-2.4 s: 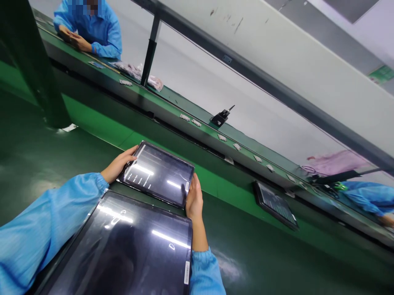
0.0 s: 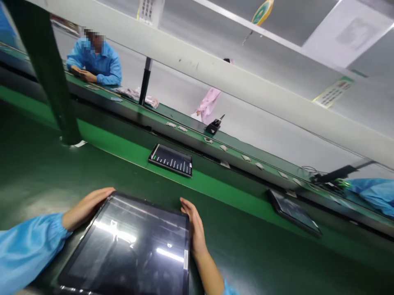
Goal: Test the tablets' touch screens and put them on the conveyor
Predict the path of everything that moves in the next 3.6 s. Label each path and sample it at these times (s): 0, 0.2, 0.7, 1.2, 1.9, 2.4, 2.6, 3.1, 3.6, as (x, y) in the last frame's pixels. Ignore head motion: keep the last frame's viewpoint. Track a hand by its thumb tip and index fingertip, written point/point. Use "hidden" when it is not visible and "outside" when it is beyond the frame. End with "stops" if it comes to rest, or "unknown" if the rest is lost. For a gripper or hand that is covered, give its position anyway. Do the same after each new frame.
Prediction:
black tablet: (134, 244) (137, 243) (133, 250) (142, 235) (152, 186) stops
left hand: (113, 187)/(119, 192) (106, 196)/(116, 191) (116, 192)/(123, 192) unknown
right hand: (193, 211)/(184, 201) (195, 238)/(189, 220) (189, 245)/(189, 224) (211, 241)/(199, 219) (188, 195)/(178, 192) (190, 190)/(186, 189) (191, 196)/(190, 194) stops

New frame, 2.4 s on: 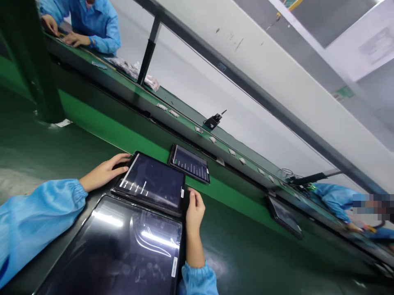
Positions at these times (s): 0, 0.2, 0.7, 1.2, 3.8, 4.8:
black tablet: (151, 182) (152, 182) (153, 182) (152, 180) (193, 165) (193, 165)
black tablet: (120, 250) (120, 250) (120, 250) (120, 250) (152, 182) (151, 184)
left hand: (130, 166)/(131, 155) (134, 174)/(133, 155) (136, 178)/(135, 156) (131, 171)/(133, 154) (131, 158)/(138, 154) (132, 174)/(139, 179)
right hand: (192, 188)/(186, 186) (190, 194)/(189, 190) (185, 193)/(186, 188) (188, 193)/(187, 188) (188, 192)/(191, 181) (182, 198)/(175, 189)

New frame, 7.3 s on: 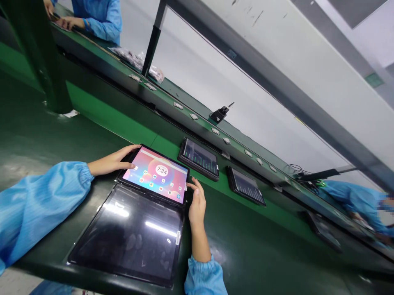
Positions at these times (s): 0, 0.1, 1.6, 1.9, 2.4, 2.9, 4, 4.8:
black tablet: (155, 175) (155, 175) (160, 183) (162, 185) (161, 184) (166, 172) (181, 153) (181, 153)
black tablet: (132, 232) (132, 232) (132, 232) (132, 232) (132, 232) (132, 232) (132, 232) (151, 200)
left hand: (136, 164)/(140, 145) (136, 166)/(141, 146) (117, 207)/(122, 196) (119, 204)/(123, 195) (178, 258)/(184, 241) (133, 160)/(134, 153) unknown
right hand: (196, 189)/(186, 185) (195, 189)/(186, 185) (196, 189)/(190, 181) (198, 189)/(190, 180) (199, 189)/(191, 181) (199, 187)/(193, 177) (200, 239)/(198, 222) (191, 207)/(193, 194)

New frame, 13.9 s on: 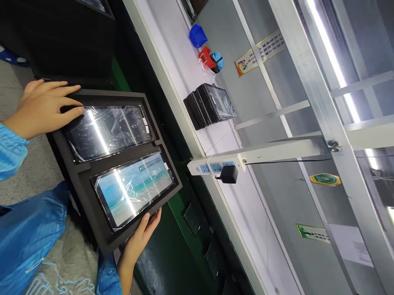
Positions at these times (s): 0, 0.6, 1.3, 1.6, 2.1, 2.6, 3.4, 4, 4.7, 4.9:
left hand: (80, 107)/(79, 108) (70, 127)/(78, 117) (81, 144)/(90, 133) (73, 115)/(79, 106) (71, 108)/(75, 107) (63, 108)/(69, 103) (99, 144)/(107, 138) (62, 98)/(64, 93) (100, 141)/(110, 135) (123, 140)/(130, 133)
right hand: (150, 215)/(160, 207) (158, 210)/(157, 200) (150, 182)/(151, 172) (151, 181)/(152, 171) (167, 186)/(163, 174) (165, 201)/(166, 190) (160, 211)/(161, 200) (159, 210)/(160, 199) stops

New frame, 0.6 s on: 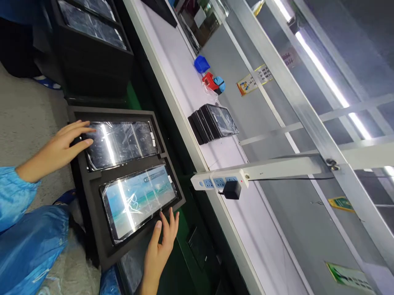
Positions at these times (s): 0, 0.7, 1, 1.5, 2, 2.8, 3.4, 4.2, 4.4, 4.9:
left hand: (88, 139)/(95, 130) (94, 153)/(103, 145) (92, 128)/(97, 121) (91, 123)/(93, 122) (85, 123)/(89, 118) (110, 155)/(117, 149) (86, 115)/(87, 111) (111, 151)/(119, 147) (131, 151)/(137, 145) (116, 134)/(116, 136)
right hand: (159, 223)/(158, 213) (152, 193)/(154, 183) (153, 192)/(155, 183) (169, 199)/(166, 186) (167, 215)/(168, 203) (161, 225)/(162, 213) (160, 224)/(161, 212) stops

